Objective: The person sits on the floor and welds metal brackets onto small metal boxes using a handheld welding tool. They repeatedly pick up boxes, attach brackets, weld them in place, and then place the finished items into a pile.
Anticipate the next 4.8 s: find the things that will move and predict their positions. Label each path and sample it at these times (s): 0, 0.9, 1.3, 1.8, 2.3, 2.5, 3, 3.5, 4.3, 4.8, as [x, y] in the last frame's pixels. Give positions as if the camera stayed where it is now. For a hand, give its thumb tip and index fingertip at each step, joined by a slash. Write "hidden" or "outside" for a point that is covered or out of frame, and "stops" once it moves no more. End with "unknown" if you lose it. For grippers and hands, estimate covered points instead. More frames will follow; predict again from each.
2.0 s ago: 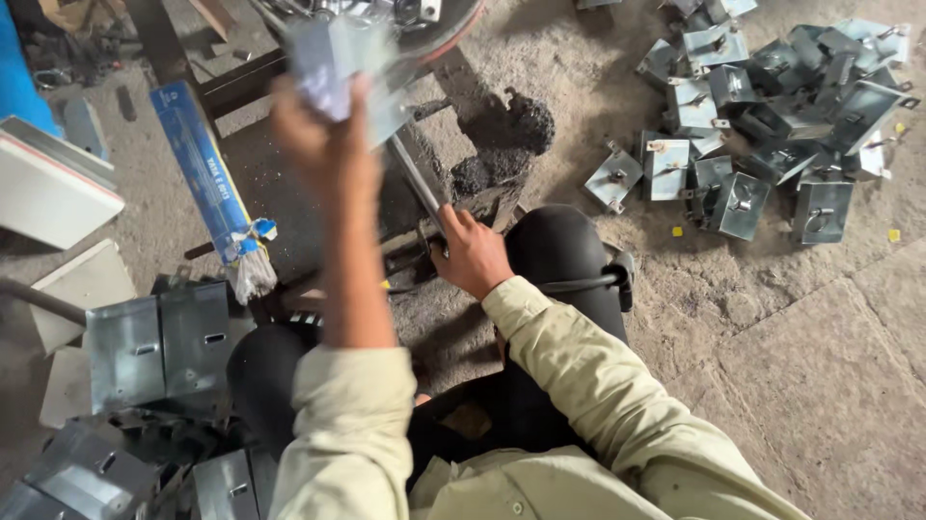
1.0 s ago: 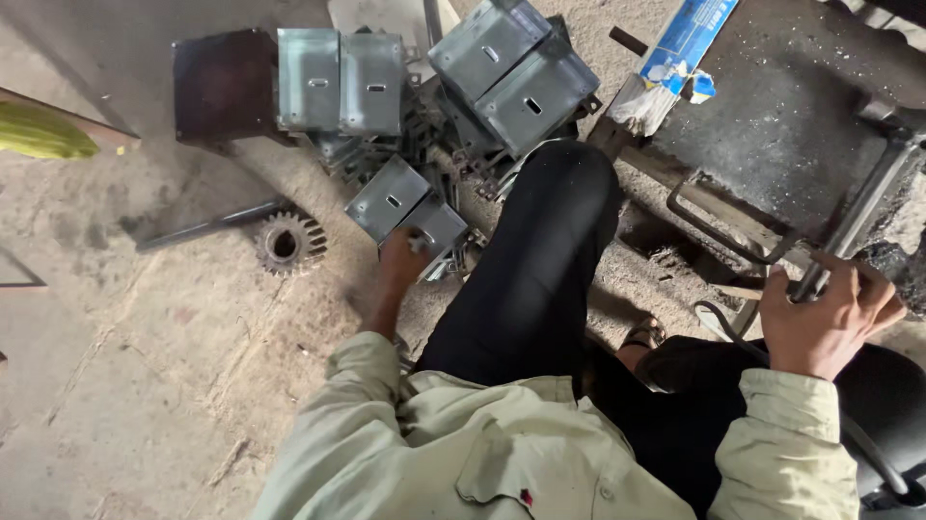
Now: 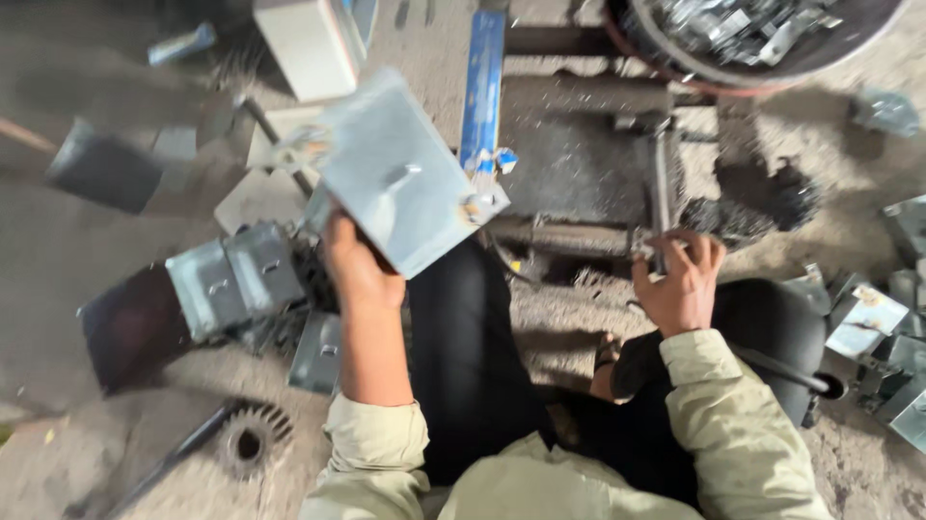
galvanized metal box with slot and tabs: [394, 173] [595, 199] [635, 210] [620, 219] [602, 201] [607, 209] [602, 221] [598, 219] [599, 213] [593, 210]
metal ring latch bracket: hidden hidden hidden [631, 159] [594, 213] [584, 230] [600, 237] [602, 233] [610, 228] [605, 223]
steel ball-peen hammer: [663, 176] [672, 168] [672, 168] [672, 168] [672, 168] [672, 168] [667, 167] [689, 249] outside [772, 332]
left hand: [343, 202]/[356, 181] [633, 208]/[632, 159] [666, 97]/[704, 33] [637, 116]/[622, 123] [612, 249]/[601, 233] [604, 264]/[600, 256] [597, 290]/[598, 282] [601, 279]/[603, 264] [605, 282]/[604, 276] [610, 271]/[604, 261]
right hand: [642, 259]/[649, 244] [650, 273]/[664, 220] [606, 281]/[623, 222] [661, 229]/[702, 188] [607, 219]/[615, 199] [601, 229]/[603, 218] [659, 232]/[686, 228] [654, 328]/[659, 315] [674, 327]/[674, 325] [681, 316]/[676, 326]

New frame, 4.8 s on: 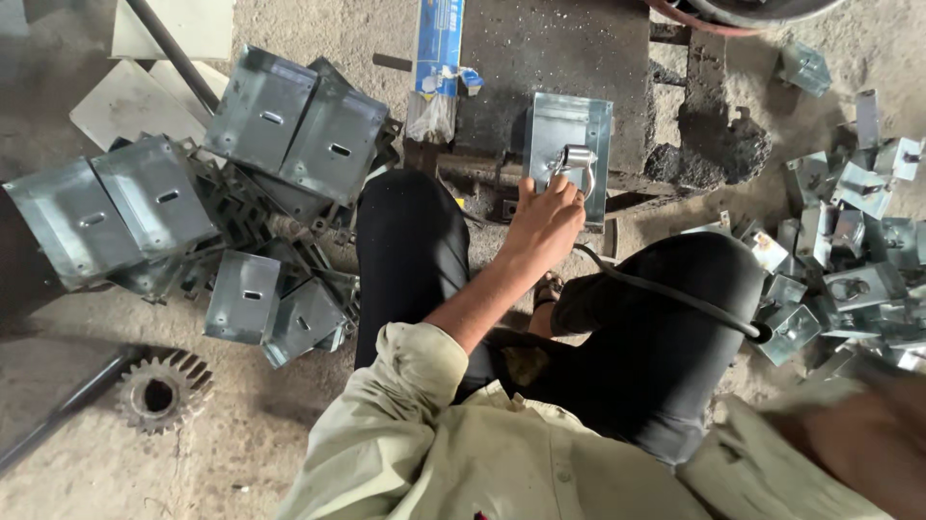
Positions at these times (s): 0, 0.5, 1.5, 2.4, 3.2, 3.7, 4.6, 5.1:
galvanized metal box with slot and tabs: [569, 153] [564, 152] [563, 86] [580, 72] [544, 64] [576, 102] [559, 113] [557, 109]
metal ring latch bracket: [576, 168] [554, 170] [570, 120] [583, 106] [565, 89] [574, 98] [560, 109] [557, 102]
steel ball-peen hammer: [759, 311] [662, 199] [710, 207] [780, 145] [636, 125] [690, 92] stops
black welding electrode holder with cable: [761, 334] [761, 334] [761, 334] [761, 334] [761, 334] [761, 334] [652, 193] [614, 162]
left hand: [575, 220]/[570, 208] [555, 224]/[563, 204] [576, 34]/[548, 48] outside/[557, 56] [520, 6]/[512, 54] [552, 115]/[544, 97] [568, 99]/[564, 84] [563, 92]/[557, 80]
right hand: [658, 279]/[650, 287] [652, 255]/[635, 269] [659, 249]/[640, 256] [676, 216]/[654, 224] [627, 171]/[633, 145] [830, 391]/[782, 395] [709, 192]/[663, 185] [598, 180]/[620, 162]

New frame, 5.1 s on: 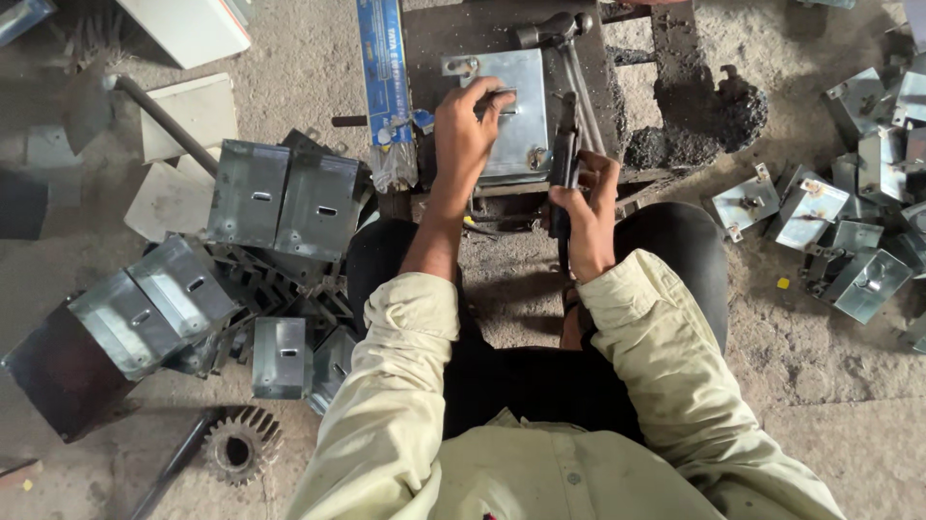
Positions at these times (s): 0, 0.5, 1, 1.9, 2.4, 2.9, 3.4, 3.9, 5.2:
galvanized metal box with slot and tabs: [503, 116] [501, 113] [504, 97] [499, 104] [501, 101] [502, 102] [502, 102] [503, 105] [504, 113]
metal ring latch bracket: [505, 107] [507, 104] [507, 83] [506, 94] [508, 93] [508, 92] [508, 92] [508, 94] hidden
black welding electrode holder with cable: [564, 162] [551, 158] [570, 146] [546, 157] stops
left hand: [508, 96]/[499, 85] [509, 95]/[501, 84] [509, 85]/[512, 73] [503, 80]/[499, 75] [504, 77]/[500, 74] [503, 79]/[500, 75] [503, 79]/[501, 75] [505, 79]/[501, 74] [491, 95]/[490, 77]
right hand: [556, 181]/[582, 153] [524, 193]/[569, 149] [542, 185]/[586, 146] [522, 192]/[565, 147] [519, 192]/[563, 145] [518, 193]/[560, 146] stops

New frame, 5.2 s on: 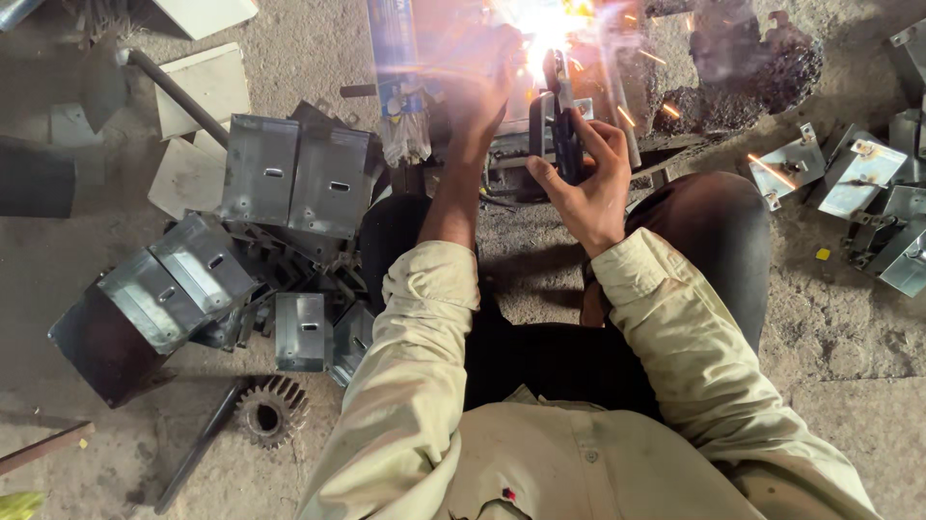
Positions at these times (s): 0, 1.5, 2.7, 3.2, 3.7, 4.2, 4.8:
galvanized metal box with slot and tabs: [521, 75] [521, 77] [514, 50] [504, 43] [520, 90] [559, 112] [529, 106]
metal ring latch bracket: hidden hidden [516, 43] [507, 33] [526, 65] [582, 104] [524, 134]
black welding electrode holder with cable: [557, 124] [558, 123] [796, 254] [829, 283] stops
left hand: [506, 55]/[506, 34] [509, 45]/[518, 27] [513, 81]/[451, 53] [565, 105]/[450, 91] [437, 135]/[506, 125] [465, 164]/[570, 157] [471, 175]/[562, 164]
right hand: [528, 163]/[575, 107] [530, 159]/[573, 110] [822, 276]/[823, 268] [624, 194]/[618, 183] [625, 192]/[631, 175] [595, 86]/[644, 7] [685, 165]/[700, 152]

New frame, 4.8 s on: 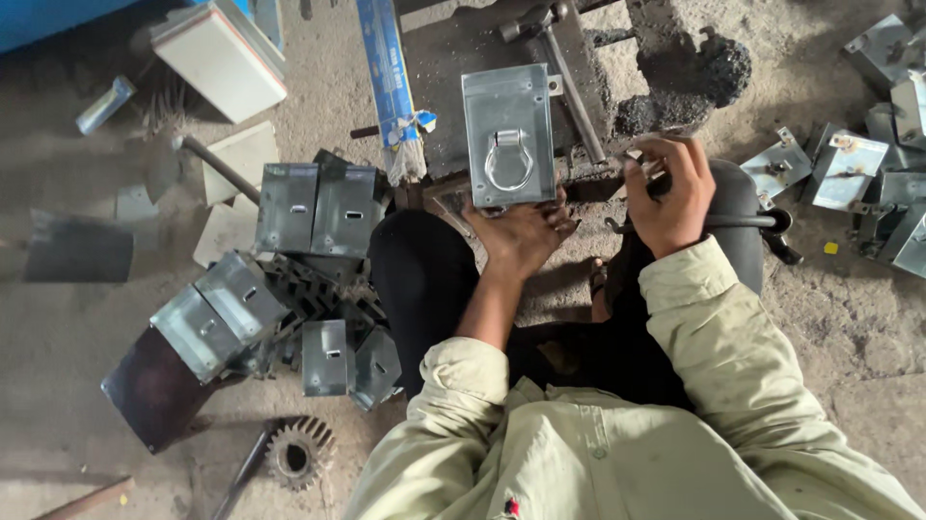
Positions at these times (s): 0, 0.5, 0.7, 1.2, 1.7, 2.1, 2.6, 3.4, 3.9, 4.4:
galvanized metal box with slot and tabs: [509, 136] [514, 104] [510, 100] [500, 89] stops
metal ring latch bracket: [508, 159] [511, 90] [508, 84] [498, 77] stops
black welding electrode holder with cable: [780, 238] [780, 238] [783, 266] [683, 47] [539, 101] [536, 102] [538, 105] [615, 78] [821, 236] [802, 267]
blue packet of welding rods: [388, 79] [388, 79] [388, 79] [388, 79] [388, 79] [388, 79] [388, 79] [388, 79] [388, 79] [345, 123]
left hand: [468, 199]/[545, 182] [477, 167]/[457, 89] [475, 154]/[454, 92] [463, 140]/[450, 126] [470, 155]/[448, 134] [403, 142]/[394, 147] [403, 169]/[393, 170] [424, 176]/[396, 164] [416, 172]/[398, 172] [439, 138]/[377, 139]
right hand: [639, 161]/[649, 149] [833, 284]/[774, 298] [831, 263]/[756, 259] [746, 72]/[702, 68] [529, 148]/[558, 110] [521, 152]/[553, 108] [532, 147]/[559, 106] [644, 95]/[640, 78] [881, 257]/[838, 241] [848, 260]/[850, 254]

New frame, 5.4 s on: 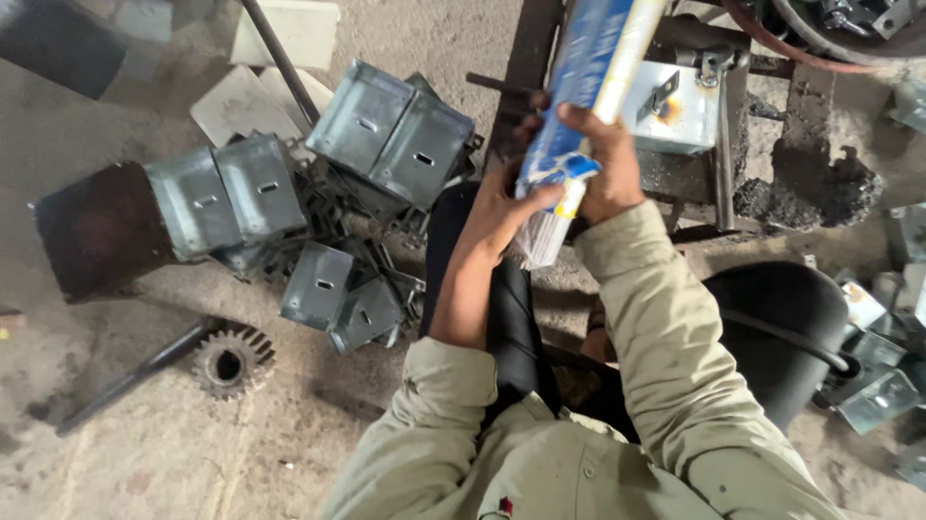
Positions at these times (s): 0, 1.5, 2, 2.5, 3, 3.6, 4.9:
blue packet of welding rods: [586, 108] [795, 213] [842, 258] [863, 273] [856, 283] [850, 283] [771, 235]
left hand: [536, 177]/[541, 160] [680, 280]/[677, 266] [693, 297]/[644, 266] [663, 256]/[654, 257] [645, 247]/[644, 244] [672, 292]/[673, 286] [753, 278]/[760, 255]
right hand: [575, 110]/[557, 91] [798, 232]/[769, 206] [816, 243]/[816, 234] [840, 257]/[829, 250] [864, 270]/[888, 256] [867, 267]/[870, 260] [767, 231]/[738, 216]

